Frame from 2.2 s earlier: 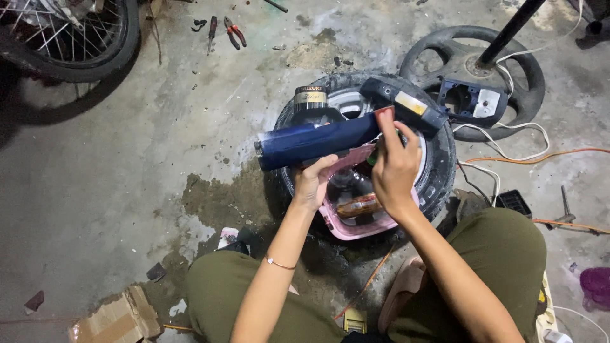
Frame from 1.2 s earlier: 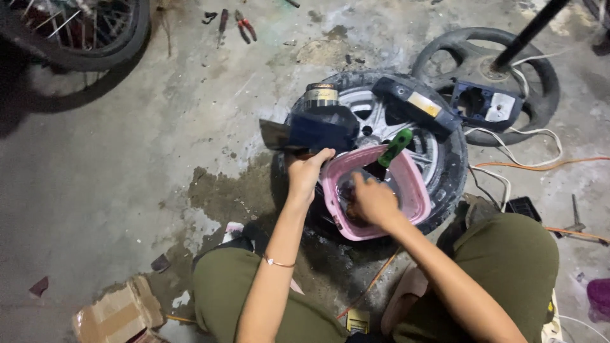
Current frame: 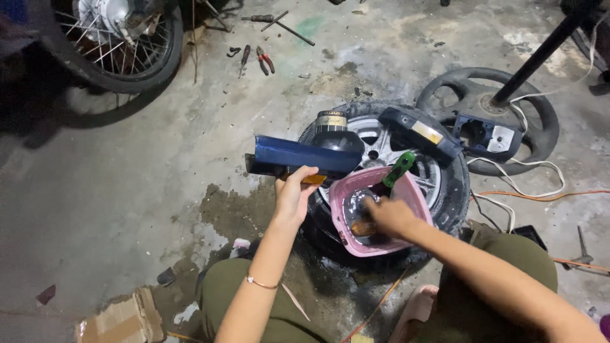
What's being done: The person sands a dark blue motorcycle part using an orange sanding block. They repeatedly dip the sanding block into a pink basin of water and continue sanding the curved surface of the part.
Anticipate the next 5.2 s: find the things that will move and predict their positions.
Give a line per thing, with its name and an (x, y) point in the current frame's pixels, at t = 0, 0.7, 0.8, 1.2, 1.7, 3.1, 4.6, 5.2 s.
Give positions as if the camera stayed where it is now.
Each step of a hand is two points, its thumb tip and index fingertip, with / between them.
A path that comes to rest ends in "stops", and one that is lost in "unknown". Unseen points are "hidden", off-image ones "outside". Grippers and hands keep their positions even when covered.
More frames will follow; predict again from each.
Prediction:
dark blue motorcycle cover: (303, 159) (320, 154) (322, 153) (302, 153) (309, 158) (330, 167) (347, 153) (301, 177)
orange sanding block: (347, 156) (353, 157) (367, 148) (370, 168) (375, 192) (345, 173) hidden hidden
left hand: (318, 171)/(308, 169) (353, 170)/(338, 169) (351, 174)/(338, 169) (329, 161)/(311, 161) (327, 166)/(311, 168) (327, 160)/(350, 167) (342, 153)/(376, 160) (259, 166)/(282, 160)
right hand: (377, 216)/(369, 204) (364, 180)/(354, 157) (371, 168)/(367, 147) (370, 193)/(362, 176) (376, 185)/(370, 188) (360, 188)/(348, 161) (351, 226)/(344, 171) (396, 203)/(380, 193)

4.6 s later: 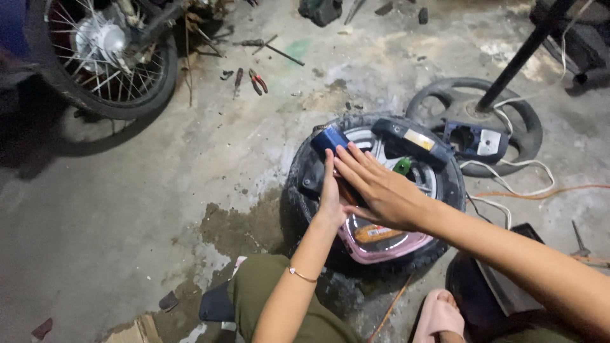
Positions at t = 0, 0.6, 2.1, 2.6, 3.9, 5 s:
dark blue motorcycle cover: (335, 146) (294, 172) (329, 183) (329, 178) (313, 175) (306, 169)
orange sanding block: hidden hidden (345, 176) (335, 189) (378, 183) hidden
left hand: (329, 145)/(362, 152) (253, 162)/(275, 159) (325, 193)/(328, 190) (319, 188)/(323, 191) (310, 200)/(304, 189) (294, 170)/(295, 168)
right hand: (343, 212)/(332, 160) (384, 191)/(368, 183) (370, 190)/(350, 178) (362, 197)/(339, 188) (391, 190)/(379, 180) (385, 240)/(380, 229)

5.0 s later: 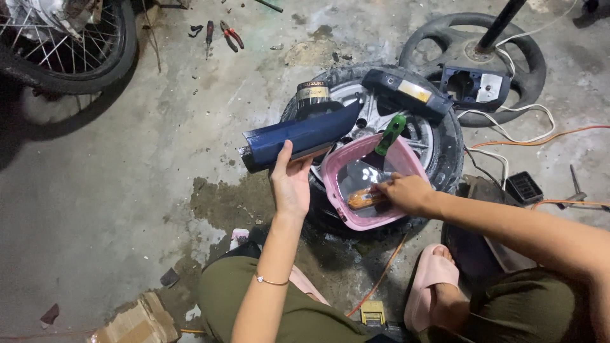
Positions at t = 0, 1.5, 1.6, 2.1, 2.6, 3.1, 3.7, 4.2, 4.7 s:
dark blue motorcycle cover: (303, 136) (316, 146) (320, 147) (312, 154) (318, 142) (325, 142) (322, 140) (329, 138) (306, 134)
orange sanding block: hidden (383, 179) (384, 179) (381, 159) (405, 115) (367, 100) (344, 128) (340, 140) (362, 159)
left hand: (290, 138)/(291, 136) (296, 139)/(300, 145) (297, 144)/(303, 147) (275, 150)/(289, 152) (302, 136)/(299, 140) (316, 141)/(319, 143) (298, 140)/(308, 144) (306, 141)/(326, 142) (269, 138)/(284, 139)
right hand: (390, 202)/(384, 191) (384, 195)/(387, 189) (386, 187)/(381, 180) (384, 178)/(378, 172) (407, 112)/(405, 105) (381, 113)/(367, 100) (357, 135)/(338, 129) (351, 149)/(334, 142) (364, 167)/(361, 163)

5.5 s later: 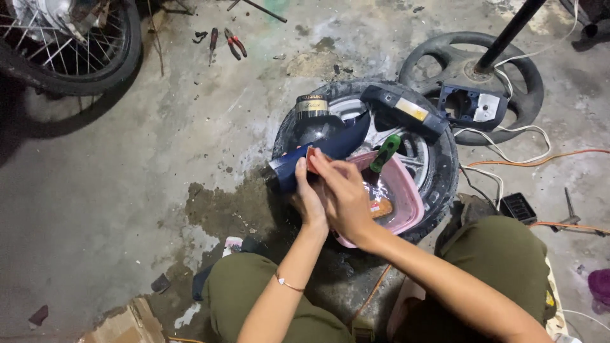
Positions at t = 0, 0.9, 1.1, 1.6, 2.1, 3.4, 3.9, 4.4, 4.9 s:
dark blue motorcycle cover: (322, 151) (309, 178) (302, 171) (295, 167) (314, 167) (310, 165) stops
orange sanding block: (312, 159) (319, 173) (323, 167) (332, 152) (342, 135) (345, 132) (345, 133) (361, 123) (349, 141)
left hand: (307, 159)/(308, 164) (280, 179)/(290, 182) (266, 178)/(273, 180) (284, 163)/(279, 166) (295, 162)/(302, 163) (287, 164)/(288, 164) (275, 164)/(287, 166) (272, 166)/(285, 172) (272, 166)/(280, 168)
right hand: (325, 176)/(312, 157) (373, 130)/(363, 119) (377, 150)/(370, 142) (378, 161)/(375, 154) (353, 162)/(341, 137) (340, 162)/(347, 133) (350, 142)/(338, 130) (372, 138)/(361, 124) (364, 227)/(361, 222)

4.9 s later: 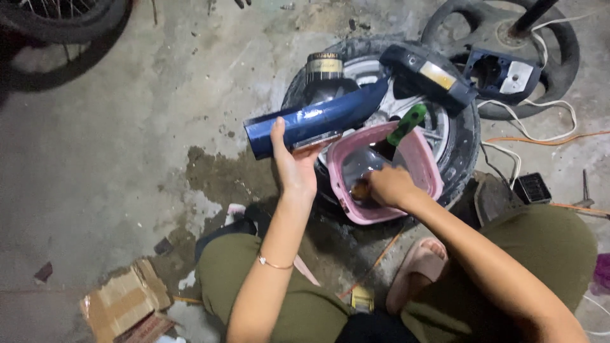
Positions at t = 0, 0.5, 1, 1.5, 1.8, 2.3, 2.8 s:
dark blue motorcycle cover: (316, 120) (323, 126) (324, 129) (314, 122) (313, 123) (336, 138) (326, 138)
orange sanding block: (369, 92) (353, 113) (348, 112) (348, 118) (349, 121) (349, 126) (380, 100)
left hand: (279, 116)/(286, 121) (325, 119)/(318, 124) (302, 126)/(306, 126) (279, 125)/(286, 126) (289, 121)/(289, 125) (333, 123)/(322, 123) (309, 135)/(301, 137)
right hand: (371, 189)/(368, 184) (364, 139)/(352, 114) (355, 131)/(342, 109) (382, 164)/(379, 158) (381, 173)/(386, 170) (364, 157)/(354, 124) (384, 128)/(379, 99)

